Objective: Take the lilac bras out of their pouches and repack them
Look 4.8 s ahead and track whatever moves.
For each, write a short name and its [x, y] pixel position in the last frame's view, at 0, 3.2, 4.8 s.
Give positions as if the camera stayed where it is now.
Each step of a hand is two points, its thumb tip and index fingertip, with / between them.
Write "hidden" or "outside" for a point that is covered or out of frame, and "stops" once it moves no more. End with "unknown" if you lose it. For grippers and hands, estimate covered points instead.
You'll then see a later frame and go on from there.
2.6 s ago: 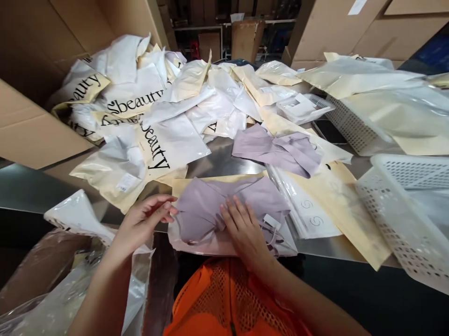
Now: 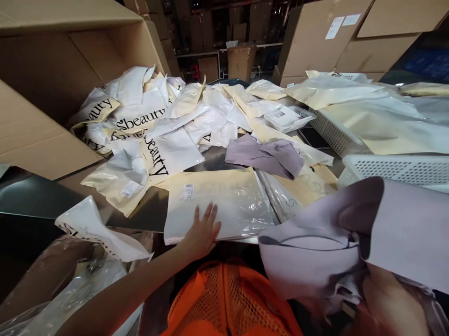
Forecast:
white and cream plastic pouch: [216, 205] [234, 207] [374, 95]
left hand: [217, 242]/[220, 223] [190, 253]/[188, 278] unknown

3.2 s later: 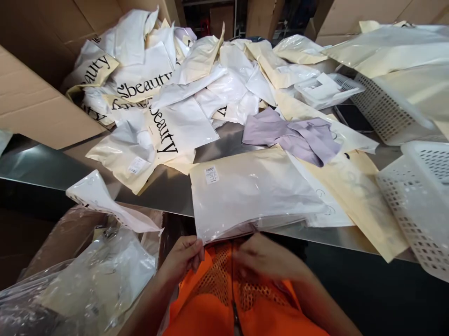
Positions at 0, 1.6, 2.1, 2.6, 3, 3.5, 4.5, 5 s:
white and cream plastic pouch: [253, 194] outside outside stops
white and cream plastic pouch: [180, 129] [180, 129] [180, 129] [180, 129] [182, 124] [181, 149] [179, 205] [199, 216]

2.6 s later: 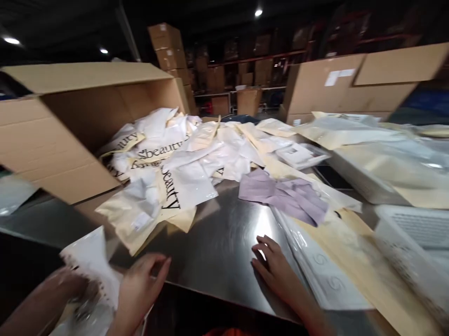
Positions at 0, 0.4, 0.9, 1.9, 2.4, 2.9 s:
white and cream plastic pouch: [187, 187] [187, 185] [184, 207] [175, 272] [195, 288] [201, 242]
left hand: [171, 258]/[167, 256] [195, 200]/[195, 191] unknown
right hand: [256, 257]/[253, 249] [257, 266]/[253, 256] [268, 227]/[270, 210] [253, 247]/[252, 237] [259, 259]/[259, 257] [264, 245]/[269, 242]

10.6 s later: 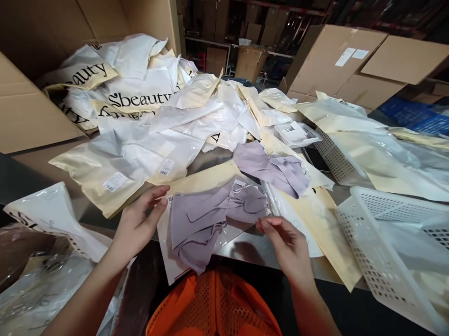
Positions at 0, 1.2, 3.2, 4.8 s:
white and cream plastic pouch: [207, 215] [207, 215] [207, 215] [212, 205]
lilac bra: [214, 217] [219, 213] [175, 228] [240, 265]
left hand: [168, 198]/[166, 187] [210, 222]/[206, 215] [188, 227]/[181, 205] [218, 213]/[211, 225]
right hand: [259, 224]/[255, 225] [224, 236]/[222, 224] [179, 249]/[155, 228] [236, 253]/[236, 253]

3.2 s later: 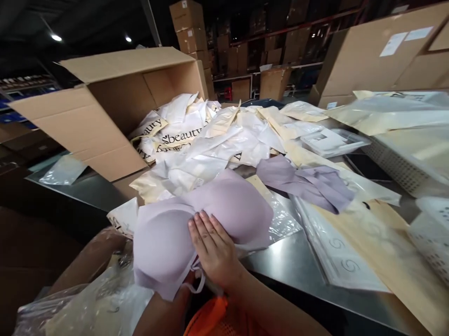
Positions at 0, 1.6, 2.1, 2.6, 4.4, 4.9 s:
white and cream plastic pouch: [263, 210] [230, 213] [261, 238] [257, 227] [252, 219] hidden
lilac bra: [200, 229] [259, 274] hidden hidden hidden hidden
left hand: [212, 232]/[207, 213] [234, 219]/[230, 231] [249, 267]/[249, 262] [224, 238]/[214, 248] unknown
right hand: [202, 242]/[186, 222] [258, 264]/[260, 267] unknown

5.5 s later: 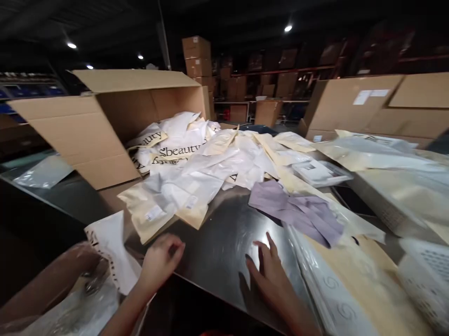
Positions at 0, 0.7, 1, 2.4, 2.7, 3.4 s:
white and cream plastic pouch: [196, 198] [211, 213] [226, 264] hidden [238, 248] [255, 260]
left hand: [182, 244]/[179, 249] [236, 291]/[228, 248] [182, 288]/[185, 260] [257, 303]/[257, 334] [192, 261]/[189, 281] [248, 285]/[242, 277]
right hand: [252, 257]/[253, 245] [263, 262]/[270, 250] [262, 254]/[260, 255] unknown

